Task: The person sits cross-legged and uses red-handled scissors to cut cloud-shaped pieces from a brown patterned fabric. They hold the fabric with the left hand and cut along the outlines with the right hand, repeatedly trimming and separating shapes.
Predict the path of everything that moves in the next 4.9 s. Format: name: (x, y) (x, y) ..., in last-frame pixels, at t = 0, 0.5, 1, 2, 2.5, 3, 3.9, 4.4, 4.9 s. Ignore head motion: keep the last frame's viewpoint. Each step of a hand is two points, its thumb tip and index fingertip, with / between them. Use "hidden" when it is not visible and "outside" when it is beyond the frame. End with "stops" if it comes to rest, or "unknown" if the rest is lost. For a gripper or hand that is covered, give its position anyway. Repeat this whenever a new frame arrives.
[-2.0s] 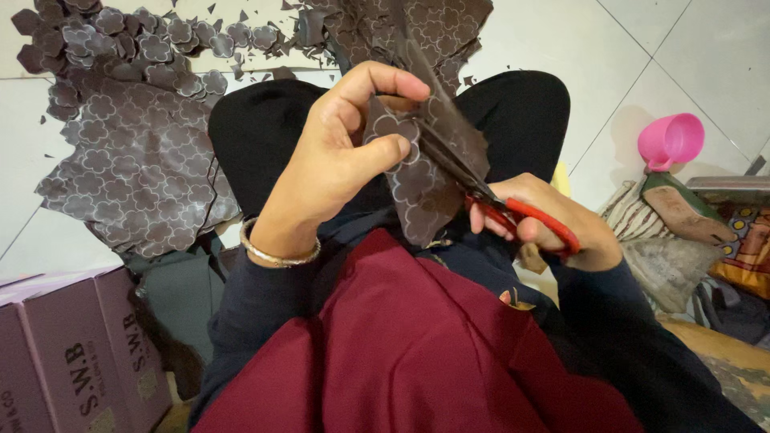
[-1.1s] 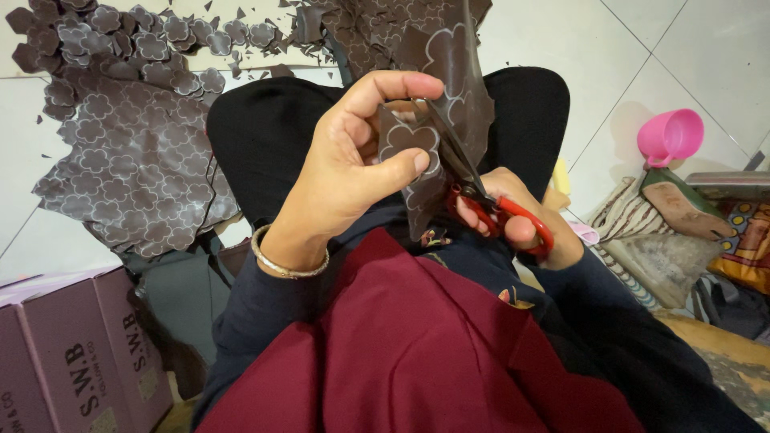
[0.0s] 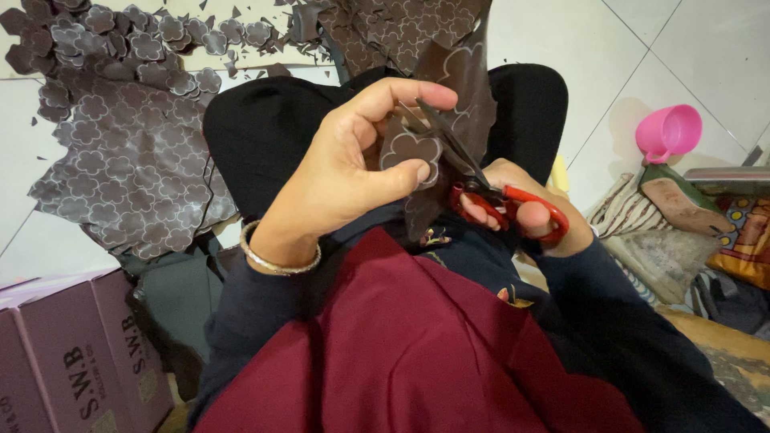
red-handled scissors: (481, 184) (484, 178) (480, 139) (472, 135) (436, 160) (437, 157) (446, 159) stops
brown patterned fabric sheet: (450, 118) (432, 156) (331, 130) stops
small cloud-shaped fabric piece: hidden hidden (426, 164) (404, 111) (399, 113) (400, 115) (398, 116) (398, 116) (405, 117)
left hand: (425, 172)/(444, 100) (416, 161)/(445, 80) (425, 171)/(435, 126) (401, 122)/(398, 104) (400, 123)/(390, 108) (400, 126)/(391, 111) (399, 127)/(393, 106) (399, 126)/(394, 104) (408, 126)/(399, 106)
right hand: (551, 211)/(489, 215) (540, 209)/(498, 213) (451, 190)/(452, 160) (447, 164)/(444, 149) (440, 198)/(421, 178) (457, 194)/(431, 185) (474, 197)/(452, 195) stops

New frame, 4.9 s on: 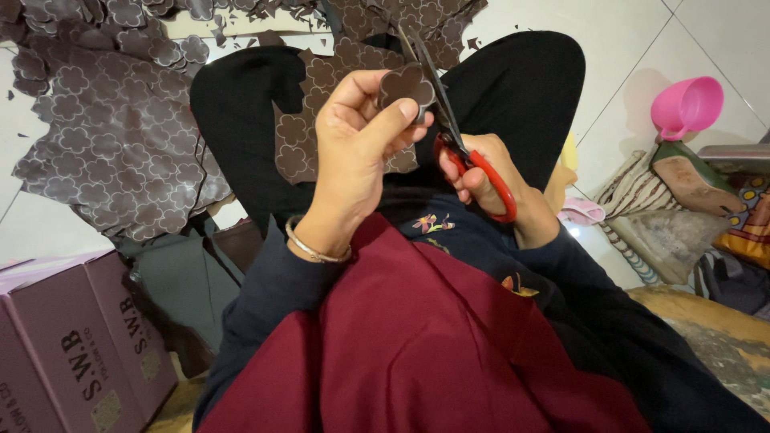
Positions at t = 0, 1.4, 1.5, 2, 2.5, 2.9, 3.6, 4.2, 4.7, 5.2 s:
small cloud-shaped fabric piece: (405, 91) (391, 84) (391, 85) (395, 84) (392, 84) (393, 88) (405, 102) (394, 97) (401, 105) (401, 107)
left hand: (409, 102)/(400, 80) (398, 92)/(389, 71) (401, 94)/(391, 70) (404, 96)/(396, 69) (400, 97)/(392, 67) (402, 101)/(389, 75) (411, 116)/(407, 87) (402, 107)/(384, 78) (411, 112)/(399, 80) (411, 113)/(400, 83)
right hand: (481, 178)/(457, 176) (466, 178)/(427, 155) (468, 182)/(426, 158) (485, 181)/(441, 170) (497, 182)/(457, 178) (479, 189)/(433, 161) (489, 187)/(455, 172) (476, 190)/(436, 141) (483, 190)/(442, 169) (485, 195)/(443, 171)

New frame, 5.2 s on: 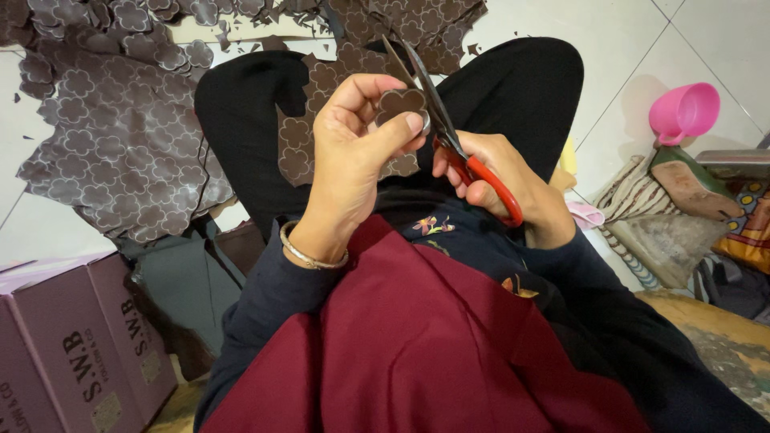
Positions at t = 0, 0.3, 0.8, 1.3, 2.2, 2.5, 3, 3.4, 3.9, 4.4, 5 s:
red-handled scissors: (452, 143) (453, 144) (460, 145) (478, 123) (447, 101) (441, 130) (440, 134) (440, 136) (443, 139) stops
small cloud-shaped fabric piece: (403, 111) (404, 110) (403, 110) (392, 93) (384, 88) (387, 91) (388, 98) (391, 101) (391, 104) (394, 105) (396, 108)
left hand: (413, 117)/(402, 87) (415, 116)/(405, 88) (414, 115)/(407, 90) (390, 94)/(376, 74) (383, 87)/(377, 68) (391, 92)/(379, 67) (395, 96)/(379, 73) (397, 100)/(380, 81) (398, 103)/(383, 82) (401, 103)/(387, 82) (401, 102)/(389, 85)
right hand: (485, 197)/(444, 174) (503, 193)/(450, 178) (503, 188)/(466, 183) (498, 173)/(464, 160) (437, 134)/(422, 116) (441, 167)/(420, 147) (453, 176)/(427, 159) (465, 178)/(441, 165) (473, 186)/(449, 170) (474, 186)/(450, 174) (489, 185)/(448, 173)

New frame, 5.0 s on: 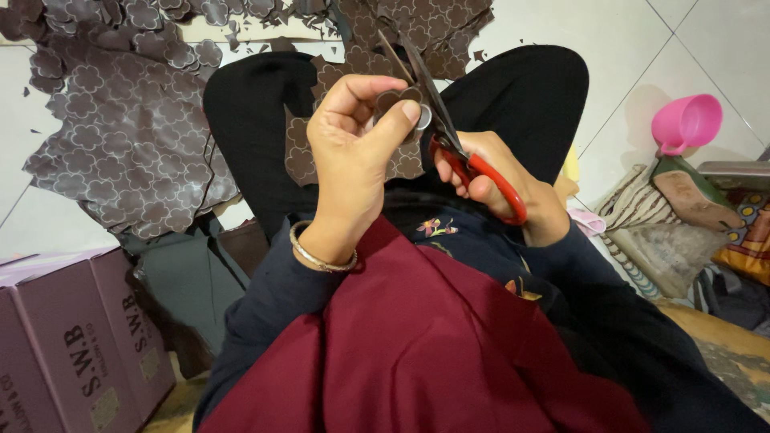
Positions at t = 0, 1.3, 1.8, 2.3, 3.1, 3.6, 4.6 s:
red-handled scissors: (454, 144) (487, 127) (478, 135) (479, 117) (551, 56) (458, 173) (450, 185)
brown patterned fabric sheet: (337, 120) (337, 120) (363, 123) (389, 121) (385, 84) (339, 76) (351, 77)
right hand: (494, 189)/(452, 177) (482, 145)/(471, 151) (480, 140)/(467, 163) (462, 138)/(454, 136) (532, 85)/(505, 68) (446, 206)/(448, 187) (445, 229)/(454, 207)

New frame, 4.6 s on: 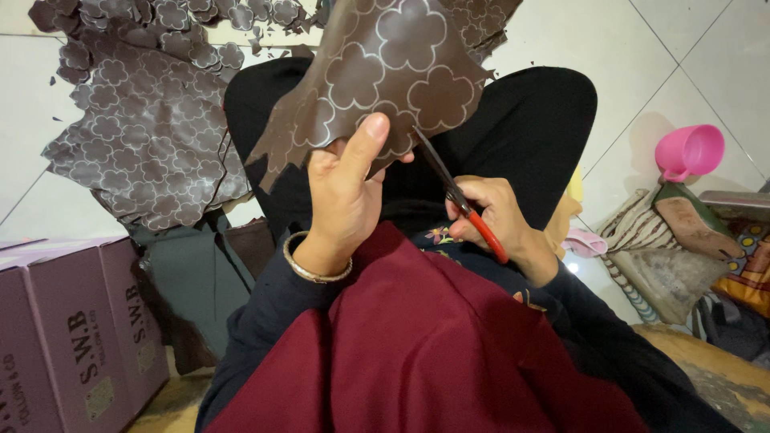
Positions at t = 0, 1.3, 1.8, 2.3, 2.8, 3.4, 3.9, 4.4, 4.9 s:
red-handled scissors: (457, 196) (473, 201) (474, 207) (472, 205) (477, 197) (485, 192) (496, 187) (501, 181) (506, 180)
brown patterned fabric sheet: (379, 82) (334, 97) (339, 98) (357, 100) (365, 106) (368, 104) (370, 104) (376, 104) (373, 98)
left hand: (374, 128)/(384, 116) (403, 150)/(392, 140) (417, 141)/(403, 122) (431, 152)/(426, 142) (440, 157)/(436, 157) (440, 159)/(433, 164) (443, 161)/(435, 160) (446, 160)/(441, 145) (445, 161)/(439, 153)
right hand: (450, 238)/(459, 218) (479, 241)/(460, 219) (485, 247)/(473, 228) (487, 244)/(446, 212) (511, 239)/(465, 213) (524, 233)/(486, 213) (532, 229)/(497, 204) (539, 219)/(485, 192) (543, 219)/(486, 196)

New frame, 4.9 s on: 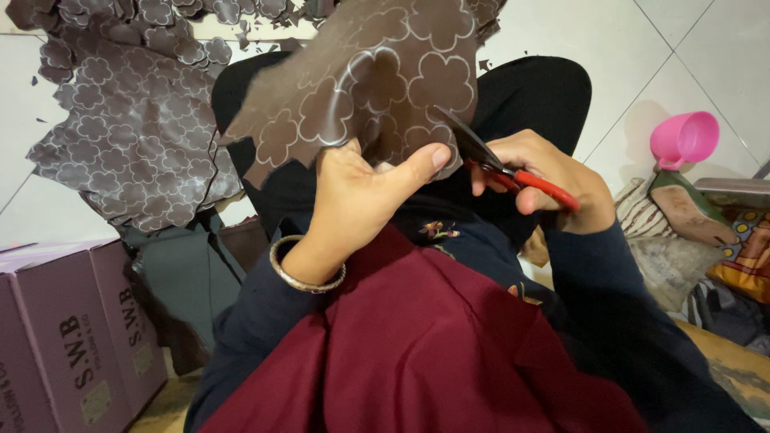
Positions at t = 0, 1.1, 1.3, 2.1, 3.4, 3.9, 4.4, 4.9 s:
red-handled scissors: (500, 172) (499, 178) (496, 176) (501, 167) (462, 143) (448, 168) (495, 184) (497, 190)
brown patterned fabric sheet: (363, 91) (362, 88) (363, 88) (369, 86) (425, 42) (373, 58) (394, 65) (414, 78)
left hand: (438, 155)/(432, 147) (433, 153)/(425, 155) (433, 155)/(425, 160) (437, 149)/(431, 136) (330, 105)/(375, 68) (401, 96)/(380, 50) (402, 103)/(385, 35) (413, 120)/(394, 42)
right hand: (539, 211)/(482, 189) (549, 201)/(489, 207) (544, 202)/(486, 206) (549, 201)/(501, 187) (468, 179)/(443, 173) (466, 208)/(445, 195) (535, 221)/(496, 218) (542, 220)/(499, 226)

